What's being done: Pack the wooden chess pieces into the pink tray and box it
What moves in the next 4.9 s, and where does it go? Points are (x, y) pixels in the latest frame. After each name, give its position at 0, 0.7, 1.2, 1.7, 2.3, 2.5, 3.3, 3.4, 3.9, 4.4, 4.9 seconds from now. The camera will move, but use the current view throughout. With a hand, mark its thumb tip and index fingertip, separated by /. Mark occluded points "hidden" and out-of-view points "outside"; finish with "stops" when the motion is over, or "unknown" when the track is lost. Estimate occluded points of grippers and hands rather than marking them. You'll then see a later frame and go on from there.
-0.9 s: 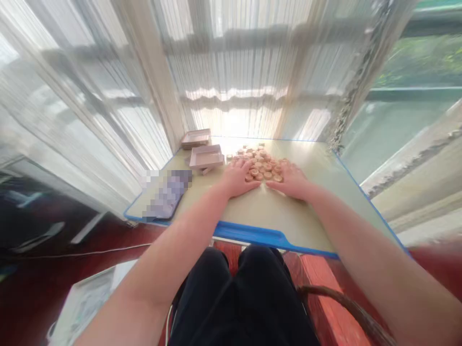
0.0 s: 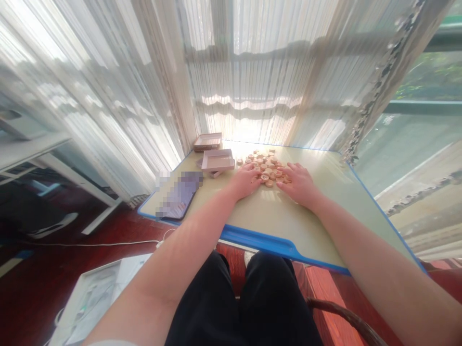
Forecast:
pink square tray: (218, 161) (218, 161) (218, 161) (218, 161) (216, 161) (216, 160) (264, 158) (269, 155) (279, 161) (271, 192) (269, 209)
left hand: (263, 180)/(263, 175) (257, 177)/(259, 172) (257, 177)/(259, 171) (256, 171)/(258, 170) (241, 169)/(240, 157) (233, 169)/(234, 160) (259, 172)/(263, 157) (260, 171)/(264, 157) (269, 177)/(255, 141) (253, 174)/(259, 174) (254, 182)/(255, 185)
right hand: (278, 183)/(279, 170) (276, 184)/(274, 172) (275, 184)/(272, 173) (274, 182)/(271, 170) (278, 178)/(272, 166) (278, 178)/(271, 167) (294, 163)/(292, 159) (302, 158)/(291, 157) (291, 172)/(290, 162) (285, 175)/(280, 167) (280, 192)/(276, 192)

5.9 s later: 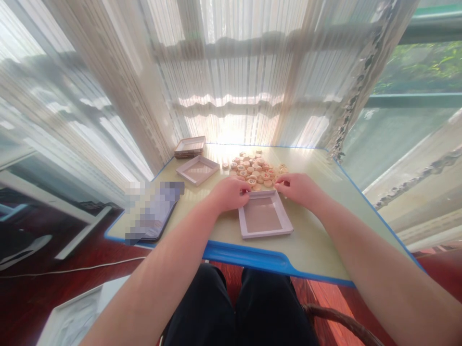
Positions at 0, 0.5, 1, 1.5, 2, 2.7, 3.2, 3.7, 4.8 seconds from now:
left hand: (244, 196)/(251, 196) (241, 183)/(244, 185) (239, 184)/(242, 187) (241, 186)/(242, 191) (243, 187)/(243, 192) (233, 175)/(234, 177) (244, 186)/(246, 186) stops
right hand: (277, 186)/(276, 189) (280, 188)/(277, 186) (281, 191)/(279, 190) (291, 191)/(290, 188) (281, 186)/(277, 188) (274, 188)/(274, 187) (274, 185)/(273, 183) (270, 188)/(266, 187) (271, 189)/(271, 189)

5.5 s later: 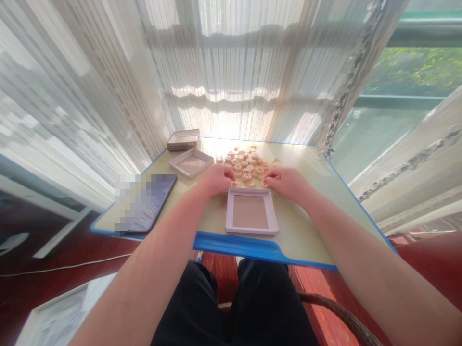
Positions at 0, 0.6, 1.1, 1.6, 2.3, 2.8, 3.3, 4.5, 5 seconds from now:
left hand: (226, 184)/(234, 182) (225, 187)/(230, 185) (231, 187)/(235, 181) (236, 179)/(234, 181) (233, 174)/(236, 177) (235, 174)/(233, 174) (238, 175)/(235, 174) (236, 168)/(231, 179) (227, 167)/(225, 170)
right hand: (269, 178)/(265, 179) (267, 179)/(269, 182) (266, 179)/(268, 182) (267, 174)/(268, 183) (266, 181)/(252, 182) (261, 179)/(259, 175) (258, 182)/(258, 183) (256, 179)/(250, 173) (254, 182)/(252, 182)

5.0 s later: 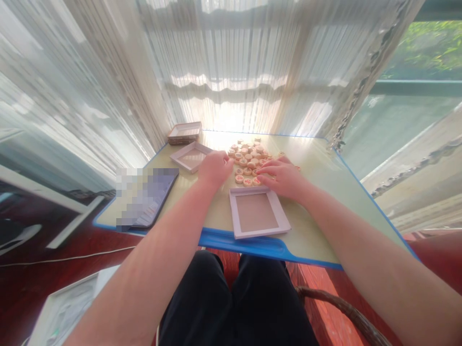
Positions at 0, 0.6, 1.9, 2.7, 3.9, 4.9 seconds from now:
right hand: (259, 177)/(256, 176) (257, 172)/(249, 169) (268, 167)/(261, 173) (267, 173)/(265, 172) (275, 166)/(271, 165) (271, 169)/(272, 168)

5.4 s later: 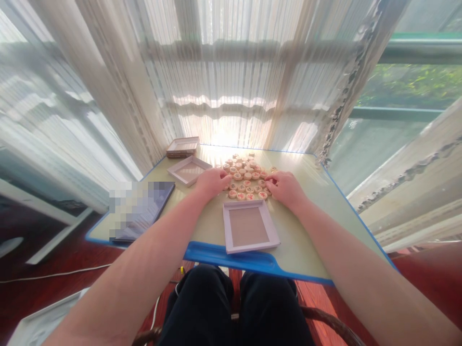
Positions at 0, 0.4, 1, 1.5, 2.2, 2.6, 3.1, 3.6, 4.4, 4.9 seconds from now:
left hand: (230, 177)/(227, 181) (224, 176)/(223, 185) (222, 177)/(226, 179) (223, 179)/(227, 180) (227, 180)/(229, 176) (227, 179)/(228, 176) (241, 182)/(251, 171) (237, 179)/(241, 176) (224, 176)/(232, 174) (221, 169)/(224, 169)
right hand: (267, 182)/(264, 181) (268, 181)/(269, 182) (269, 181)/(268, 179) (269, 182)/(261, 179) (266, 185)/(259, 186) (269, 185)/(262, 186) (260, 180)/(255, 172) (256, 188)/(250, 184) (260, 182)/(260, 176) (262, 181)/(262, 178)

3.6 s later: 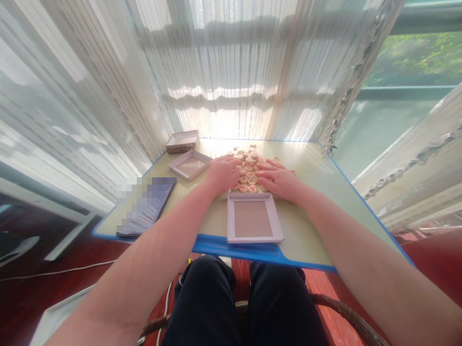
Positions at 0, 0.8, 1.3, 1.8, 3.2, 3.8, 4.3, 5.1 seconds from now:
left hand: (239, 170)/(243, 167) (226, 168)/(234, 166) (223, 161)/(225, 161) (231, 165)/(232, 164) (238, 170)/(237, 172) (249, 174)/(253, 174) (248, 177)/(253, 177) (235, 164)/(243, 162)
right hand: (259, 179)/(253, 175) (263, 172)/(262, 167) (265, 171)/(265, 169) (262, 172)/(262, 169) (260, 173)/(257, 172) (254, 173)/(251, 172) (259, 174)/(256, 174) (265, 167)/(261, 162)

